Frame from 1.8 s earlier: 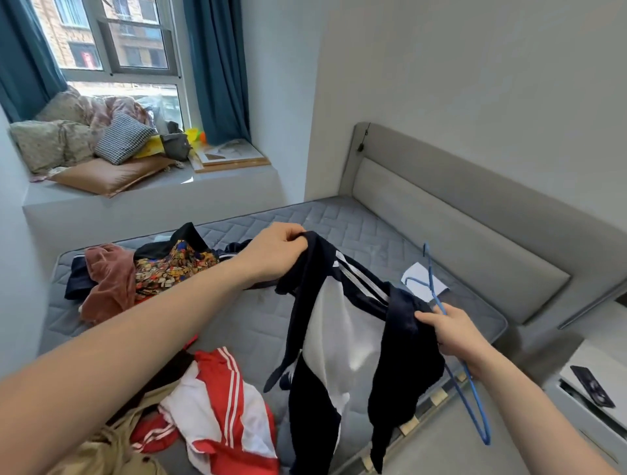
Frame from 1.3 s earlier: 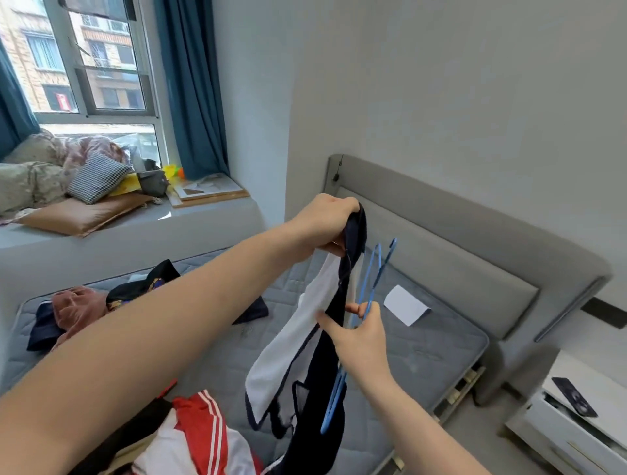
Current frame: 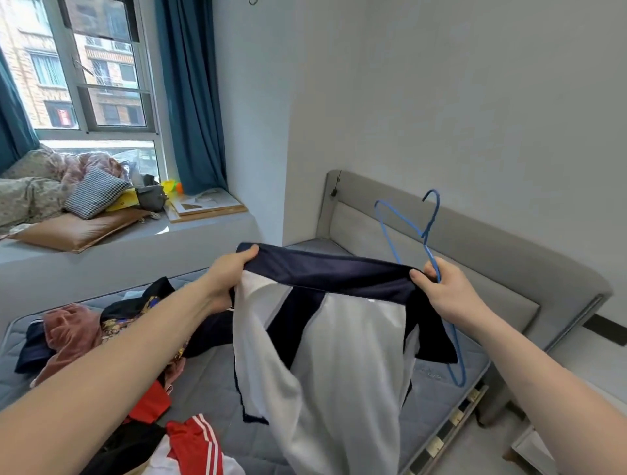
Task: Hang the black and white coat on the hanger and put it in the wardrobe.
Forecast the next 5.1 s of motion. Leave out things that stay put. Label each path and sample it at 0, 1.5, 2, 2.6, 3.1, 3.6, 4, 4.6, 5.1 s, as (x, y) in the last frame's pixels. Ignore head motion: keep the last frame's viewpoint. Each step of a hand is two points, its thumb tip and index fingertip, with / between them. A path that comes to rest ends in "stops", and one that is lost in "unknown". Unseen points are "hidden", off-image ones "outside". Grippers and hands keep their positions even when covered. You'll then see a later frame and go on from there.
black and white coat: (328, 348) (252, 368) (268, 360) (277, 350) (288, 349) (292, 334) (289, 341) (286, 330) (315, 318)
blue hanger: (426, 274) (387, 313) (385, 317) (376, 328) (383, 324) (388, 317) (381, 271) (384, 231) (354, 216)
left hand: (262, 252)/(270, 266) (267, 254)/(267, 257) (284, 244)/(287, 244) (309, 230)/(314, 229) (328, 321)/(340, 312) (352, 262)/(328, 249) (331, 226)/(295, 232) (318, 188)/(281, 204) (289, 202)/(272, 219)
right hand: (412, 270)/(434, 276) (420, 293)/(411, 318) (420, 299)/(414, 326) (408, 317)/(400, 340) (403, 303)/(411, 343) (404, 300)/(411, 344) (473, 322)/(449, 323) (346, 334)/(348, 356) (465, 222)/(460, 222)

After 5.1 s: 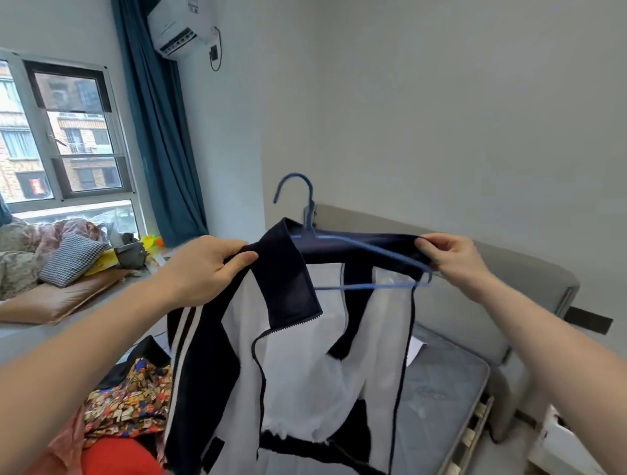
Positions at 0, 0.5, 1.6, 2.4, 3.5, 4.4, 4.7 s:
black and white coat: (294, 353) (320, 326) (349, 345) (507, 349) outside hidden hidden
blue hanger: (315, 253) (313, 246) (359, 232) (549, 253) outside hidden hidden
left hand: (254, 249)/(243, 266) (252, 234)/(241, 246) (313, 246)/(287, 255) (553, 263)/(528, 270) outside unknown
right hand: (418, 243)/(413, 244) (404, 149)/(393, 170) (409, 269)/(421, 289) (592, 307)/(592, 331) outside unknown

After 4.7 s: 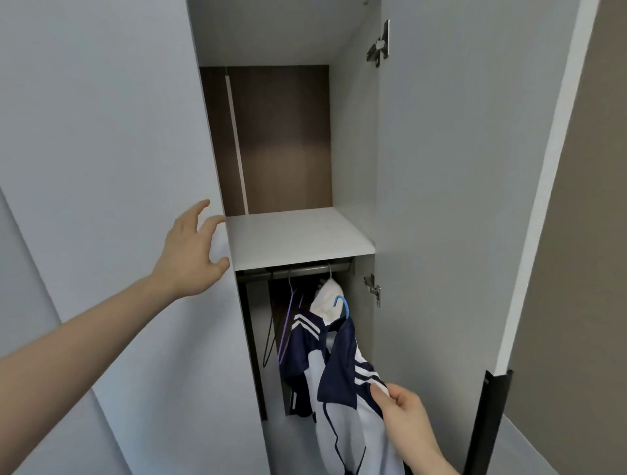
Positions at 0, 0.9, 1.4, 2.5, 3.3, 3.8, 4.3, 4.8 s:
black and white coat: (338, 397) (305, 359) (311, 350) (305, 362) (307, 369) stops
blue hanger: (344, 311) (315, 270) hidden hidden (311, 276) stops
purple hanger: (288, 318) (288, 318) (288, 318) (288, 318) (291, 309) (283, 311) (299, 338) outside
left hand: (226, 263)/(222, 221) (228, 224)/(225, 189) (227, 222)/(225, 191) (227, 223)/(227, 198) (228, 224)/(227, 204) (227, 225)/(225, 206) (232, 242)/(230, 215) outside/(338, 459)
right hand: (371, 387)/(381, 413) (323, 320)/(324, 328) (325, 296)/(321, 305) (323, 330)/(330, 315) (304, 339)/(300, 340) (304, 348)/(297, 353) (333, 391)/(326, 404) outside

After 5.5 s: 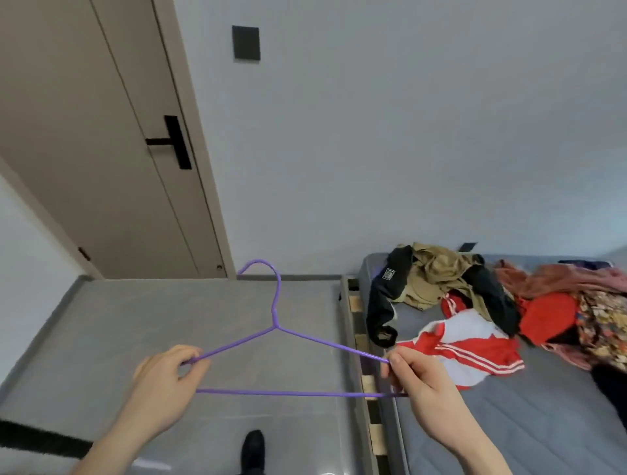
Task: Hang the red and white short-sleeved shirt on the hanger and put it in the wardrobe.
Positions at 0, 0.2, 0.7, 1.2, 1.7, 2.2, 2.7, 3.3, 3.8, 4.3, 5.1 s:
purple hanger: (279, 357) (324, 314) (402, 287) (474, 307) (535, 339) (496, 375) (492, 378) (523, 288) (554, 252) (545, 258) outside
red and white shirt: (465, 348) (465, 348) (465, 348) (465, 348) (465, 348) (463, 343) (490, 315) (466, 227) (480, 237) (513, 227) (514, 252)
left hand: (203, 367)/(203, 375) (253, 309)/(234, 319) (348, 263)/(342, 260) (410, 273)/(411, 268) (444, 298)/(443, 298) (441, 337)/(438, 336) (473, 308)/(478, 304) (508, 227)/(516, 225) (547, 210)/(565, 212) outside (587, 202)/(600, 188)
right hand: (389, 356)/(384, 383) (402, 336)/(401, 350) (419, 300)/(424, 314) (492, 323)/(497, 333) (527, 357)/(525, 368) (482, 381)/(477, 389) (474, 372)/(473, 376) (492, 280)/(504, 290) (520, 251)/(543, 260) (511, 251)/(533, 266) (614, 237)/(616, 229)

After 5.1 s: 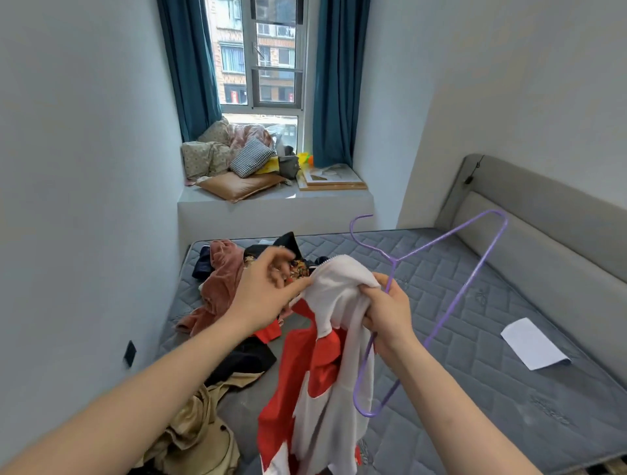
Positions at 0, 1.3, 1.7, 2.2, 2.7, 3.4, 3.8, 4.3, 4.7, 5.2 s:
purple hanger: (421, 294) (410, 317) (372, 281) (404, 284) (435, 297) (365, 326) (362, 330) (351, 330) (354, 326) (364, 321)
red and white shirt: (318, 367) (294, 370) (294, 368) (343, 367) (329, 354) (266, 367) (264, 358) (277, 348) (296, 356) (291, 319)
left hand: (308, 280)/(294, 262) (343, 288)/(333, 288) (312, 299)/(290, 292) (273, 303)/(274, 305) (291, 274)/(295, 283) (267, 264)/(271, 262) (258, 242)/(261, 244) (290, 238)/(298, 242) (319, 271)/(334, 273) (312, 267)/(325, 252)
right hand: (362, 287)/(356, 281) (357, 338)/(391, 323) (354, 299)/(386, 300) (387, 304)/(419, 310) (401, 314)/(441, 314) (382, 316)/(377, 335) (380, 319)/(373, 337) (364, 313)/(357, 331) (364, 305)/(355, 328) (368, 302)/(356, 315)

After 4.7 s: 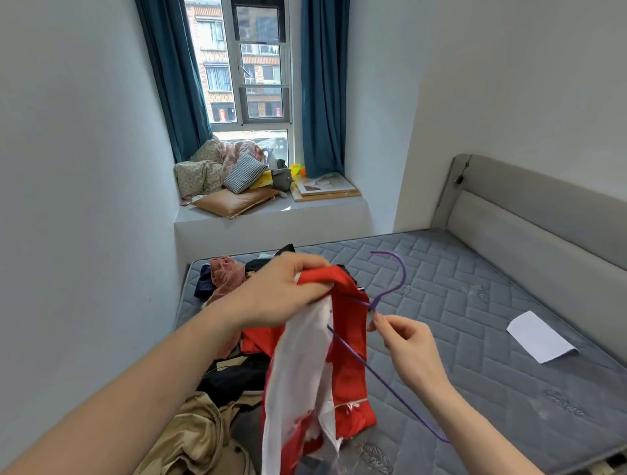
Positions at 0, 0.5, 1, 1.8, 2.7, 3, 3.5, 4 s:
purple hanger: (367, 333) (377, 326) (382, 305) (388, 260) (351, 247) (340, 220) (337, 199) (318, 211)
red and white shirt: (313, 367) (305, 330) (300, 346) (302, 341) (332, 315) (323, 304) (307, 281) (297, 293)
left hand: (330, 281)/(345, 282) (322, 278)/(333, 262) (324, 254)/(309, 263) (311, 216)/(298, 231) (283, 219)/(270, 234) (271, 196)/(255, 207) (252, 162)/(233, 171) (241, 158)/(223, 169)
right hand: (375, 311)/(368, 334) (379, 307)/(370, 321) (415, 298)/(413, 289) (352, 344)/(347, 350) (450, 194)/(445, 199) (445, 188)/(447, 192) (433, 194)/(436, 203) (431, 177)/(430, 187)

